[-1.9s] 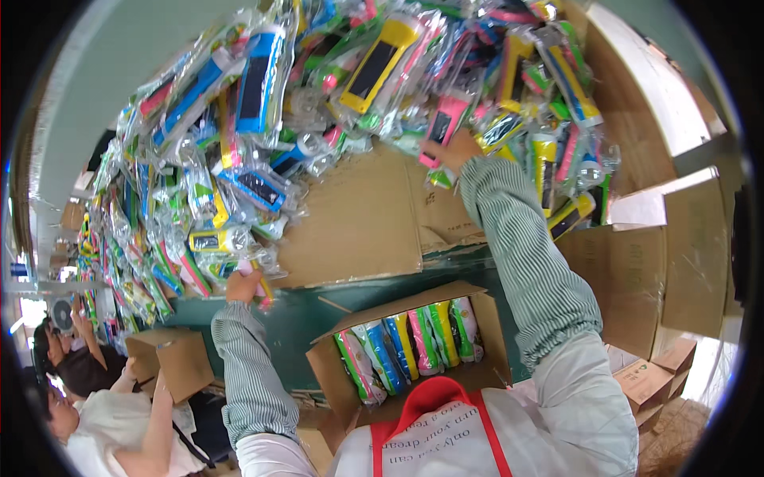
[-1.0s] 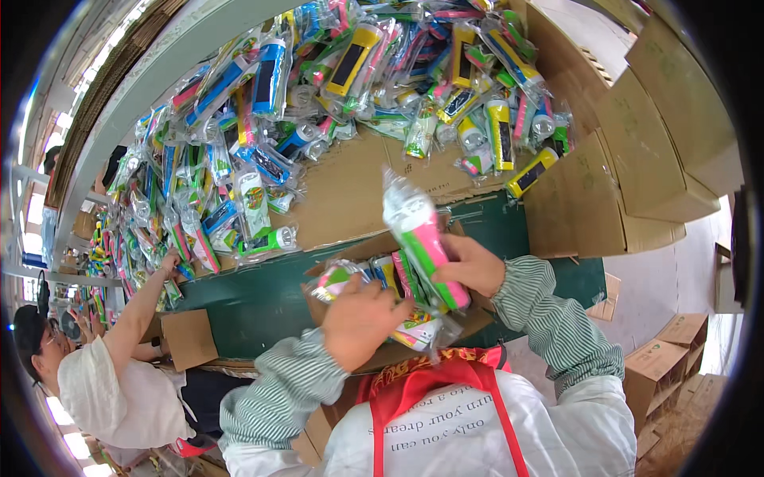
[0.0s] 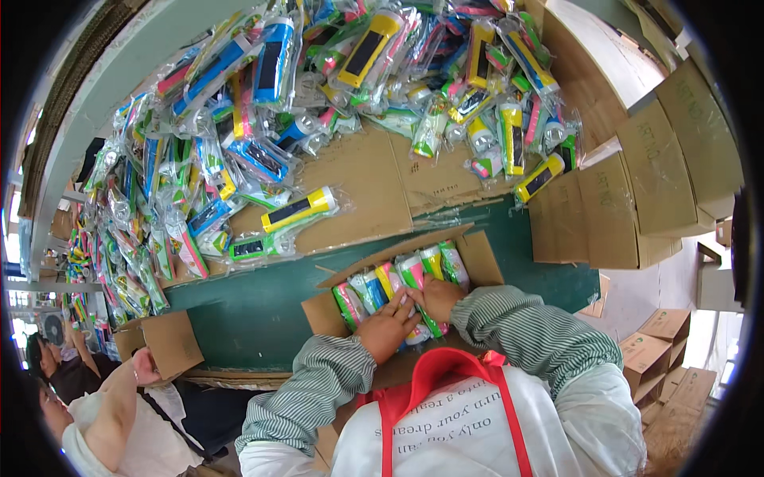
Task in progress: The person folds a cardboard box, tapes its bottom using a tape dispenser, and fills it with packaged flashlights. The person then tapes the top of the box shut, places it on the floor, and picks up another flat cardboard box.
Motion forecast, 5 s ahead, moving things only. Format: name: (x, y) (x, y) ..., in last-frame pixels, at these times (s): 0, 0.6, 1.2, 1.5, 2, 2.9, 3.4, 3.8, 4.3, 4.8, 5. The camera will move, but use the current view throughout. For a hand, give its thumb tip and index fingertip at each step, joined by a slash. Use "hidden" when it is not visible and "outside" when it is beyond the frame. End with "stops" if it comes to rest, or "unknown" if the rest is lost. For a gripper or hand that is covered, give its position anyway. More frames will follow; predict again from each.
bagged yellow flashlight: (298, 210) (315, 216) (399, 245) (451, 292) (432, 284) (444, 264) (434, 258) (448, 286) hidden hidden hidden
bagged pink flashlight: (430, 129) (433, 130) (507, 175) (512, 261) (498, 269) (443, 290) (440, 281) (446, 292) stops
left hand: (400, 331)/(417, 316) (321, 228)/(316, 207) (410, 274)/(381, 217) (462, 285)/(425, 261) (439, 260)/(430, 247) (431, 319)/(437, 302) (448, 281)/(435, 272) (323, 314)/(315, 315) (390, 326)/(378, 315) (392, 330)/(367, 295) (382, 323)/(326, 307)
right hand: (410, 291)/(429, 289) (413, 133)/(454, 119) (511, 212)/(493, 188) (510, 282)/(494, 246) (489, 298)/(479, 251) (448, 299)/(443, 291) (454, 311)/(457, 307) (513, 271)/(524, 272) (453, 316)/(450, 303) (439, 301)/(435, 268) (442, 295)/(439, 264)

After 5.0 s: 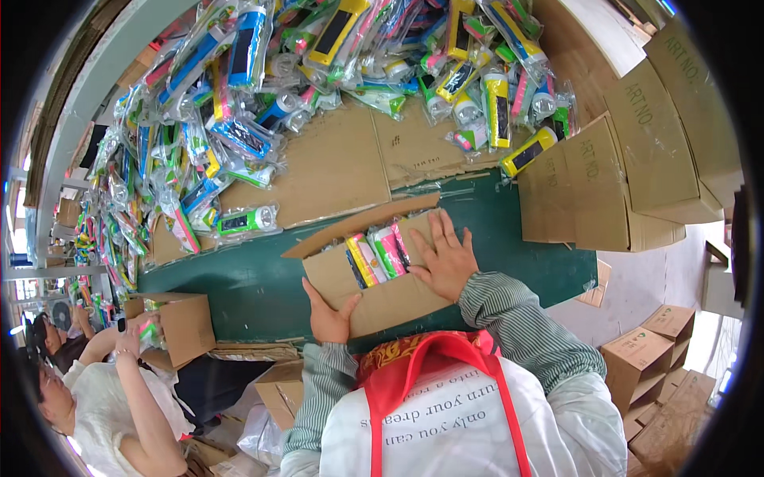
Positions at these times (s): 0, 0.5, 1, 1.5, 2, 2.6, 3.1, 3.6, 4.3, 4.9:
brown cardboard box: (380, 270) (396, 285) (400, 293) (399, 289) (400, 280) (398, 292) (400, 297) (399, 296) (360, 296) (360, 296)
red tape dispenser: hidden hidden hidden hidden hidden hidden hidden (390, 310) (390, 307) (404, 297)
left hand: (357, 297)/(303, 279) (353, 299)/(322, 281) (403, 241)/(394, 236) (407, 278)/(393, 252) (405, 278)/(396, 251) (374, 280)/(361, 258) (381, 276)/(370, 254) (366, 280)/(353, 255) (337, 311)/(344, 306) (312, 324)/(319, 327)
right hand: (417, 270)/(415, 238) (432, 298)/(424, 272) (426, 303)/(425, 274) (462, 268)/(464, 244) (430, 267)/(426, 240) (405, 139)/(405, 52) unknown

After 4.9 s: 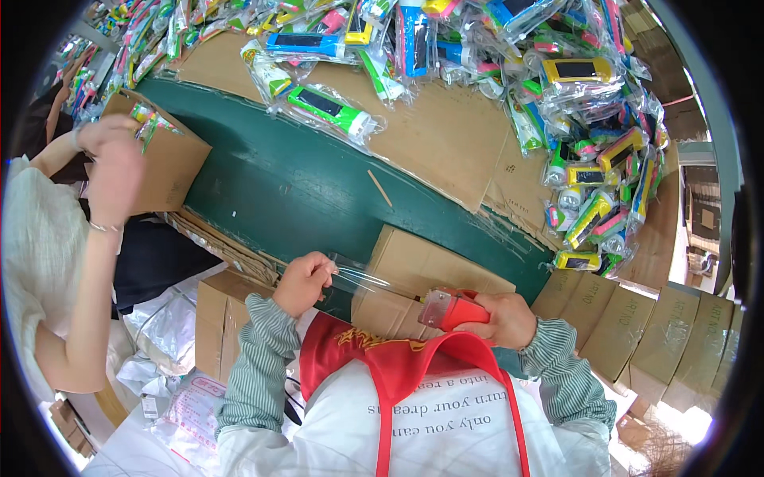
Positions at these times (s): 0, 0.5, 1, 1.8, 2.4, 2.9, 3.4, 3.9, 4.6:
brown cardboard box: (430, 292) (431, 295) (434, 297) (430, 295) (437, 299) (447, 308) (468, 303) (476, 310) (451, 304)
red tape dispenser: (456, 312) (459, 315) (457, 316) (453, 314) (454, 312) (448, 321) (509, 347) (493, 333) (503, 325)
left hand: (330, 271)/(333, 277) (361, 268)/(363, 275) (331, 266)/(336, 275) (356, 271)/(358, 275) (359, 273)/(355, 255) (480, 270)/(474, 258) (476, 280)/(472, 268) (418, 286)/(430, 248) (466, 330)/(480, 321)
right hand: (459, 337)/(471, 312) (461, 333)/(478, 311) (460, 333)/(476, 314) (456, 333)/(476, 312) (452, 325)/(468, 307) (453, 344)/(469, 318) (510, 364)/(517, 349) (495, 349)/(498, 335) (484, 330)/(493, 326)

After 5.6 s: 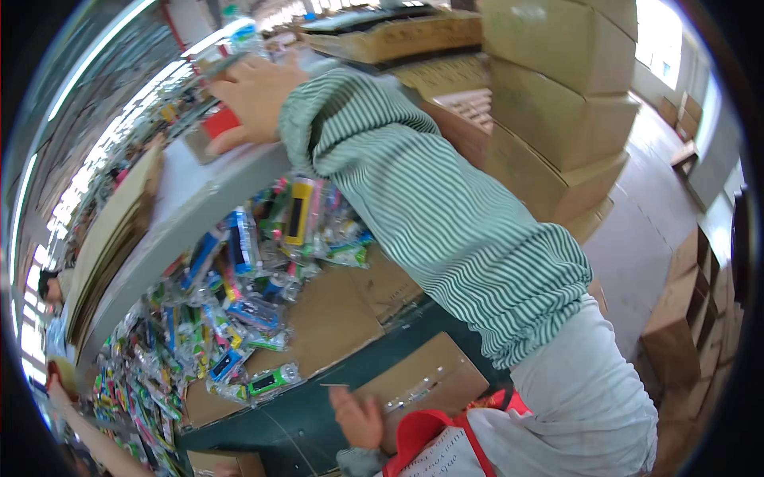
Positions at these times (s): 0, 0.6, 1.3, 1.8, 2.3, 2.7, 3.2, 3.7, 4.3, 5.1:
brown cardboard box: (418, 391) (422, 391) (618, 338) (583, 308) (582, 303) (598, 292) stops
brown cardboard box: (113, 233) (113, 233) (113, 233) (113, 233) (113, 233) (113, 233) (89, 247) (77, 327) (333, 428) (385, 420)
red tape dispenser: (217, 129) (245, 118) stops
left hand: (376, 400)/(353, 388) (383, 421)/(368, 414) (604, 346)/(588, 327) (575, 314)/(567, 312) (579, 332)/(570, 328) (453, 352)/(441, 344) (135, 234)/(105, 215) (149, 373)/(127, 348) (280, 456)/(270, 448) (316, 455)/(308, 466)
right hand: (223, 149)/(234, 89) (477, 372)/(480, 348) (651, 327)/(644, 328) (612, 293)/(612, 293) (610, 287)/(614, 282) (594, 305)/(591, 300) (430, 380)/(418, 372) (190, 366)/(151, 310) (422, 353)/(429, 353) (463, 358)/(451, 305)

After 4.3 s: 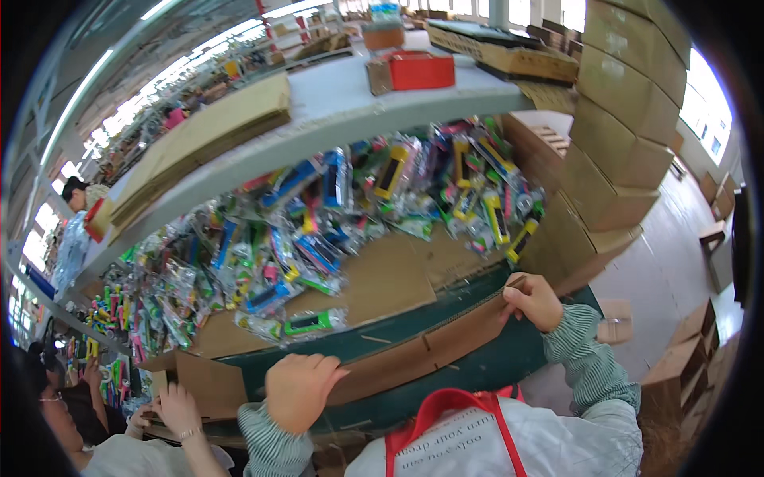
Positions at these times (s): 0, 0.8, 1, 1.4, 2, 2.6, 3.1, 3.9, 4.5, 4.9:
brown cardboard box: (418, 348) (448, 360) (444, 357) (443, 351) (428, 367) (437, 362) (428, 364) (420, 362) (420, 362) (430, 366)
red tape dispenser: (413, 72) (413, 72) (413, 72) (413, 72) (413, 72) (433, 90) (438, 378) (433, 371) (443, 365) (443, 364)
left hand: (340, 382)/(330, 372) (362, 394)/(349, 407) (394, 377)/(382, 393) (427, 403)/(412, 390) (435, 395)/(428, 367) (447, 388)/(442, 361) (428, 393)/(421, 374) (395, 382)/(402, 388) (351, 396)/(359, 403) (365, 401)/(353, 401)
right hand: (502, 293)/(503, 298) (517, 319)/(513, 274) (478, 323)/(475, 277) (450, 339)/(446, 299) (456, 184)/(458, 155) (449, 111)/(448, 86) (456, 380)/(453, 366) (447, 371)/(449, 359) (456, 366)/(450, 350) (452, 364)/(449, 348)

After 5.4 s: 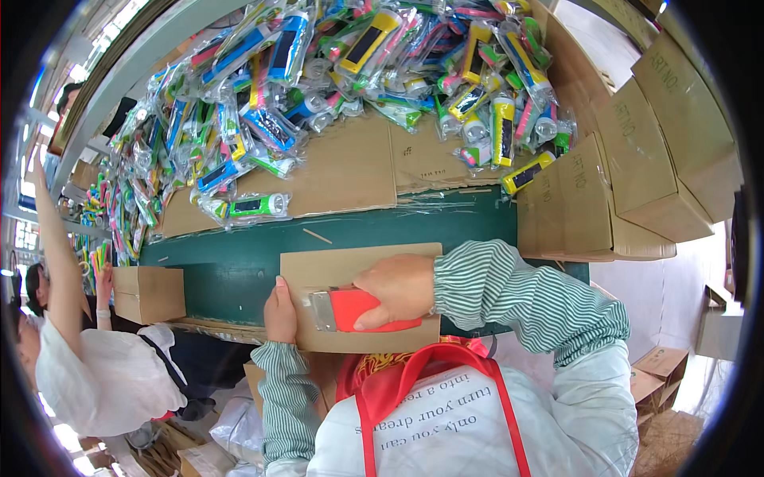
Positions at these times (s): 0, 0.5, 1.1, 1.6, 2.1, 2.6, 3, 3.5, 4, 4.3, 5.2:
brown cardboard box: (358, 298) (366, 293) (372, 284) (360, 288) (334, 284) (334, 290) (360, 236) (387, 256) stops
red tape dispenser: (356, 309) (484, 298) (474, 301) (524, 292) hidden outside outside outside outside outside hidden
bagged yellow flashlight: (369, 42) (369, 42) (369, 42) (369, 42) (369, 42) (369, 42) (369, 42) (369, 42) (359, 44) (387, 88) (337, 263)
bagged yellow flashlight: (474, 129) (474, 129) (474, 129) (474, 129) (474, 129) (474, 129) (474, 129) (474, 129) (483, 116) (467, 140) (392, 258)
left hand: (277, 280)/(289, 283) (276, 279)/(280, 277) (433, 298)/(435, 261) (441, 297)/(439, 267) (441, 321)/(419, 300) (256, 278)/(262, 266) (266, 268)/(276, 251) (312, 299)/(299, 292) (360, 44)/(349, 29) (380, 99)/(370, 86) (346, 257)/(326, 251)
right hand: (364, 330)/(377, 298) (496, 313)/(503, 291) (484, 317)/(489, 298) (469, 304)/(483, 298) unknown

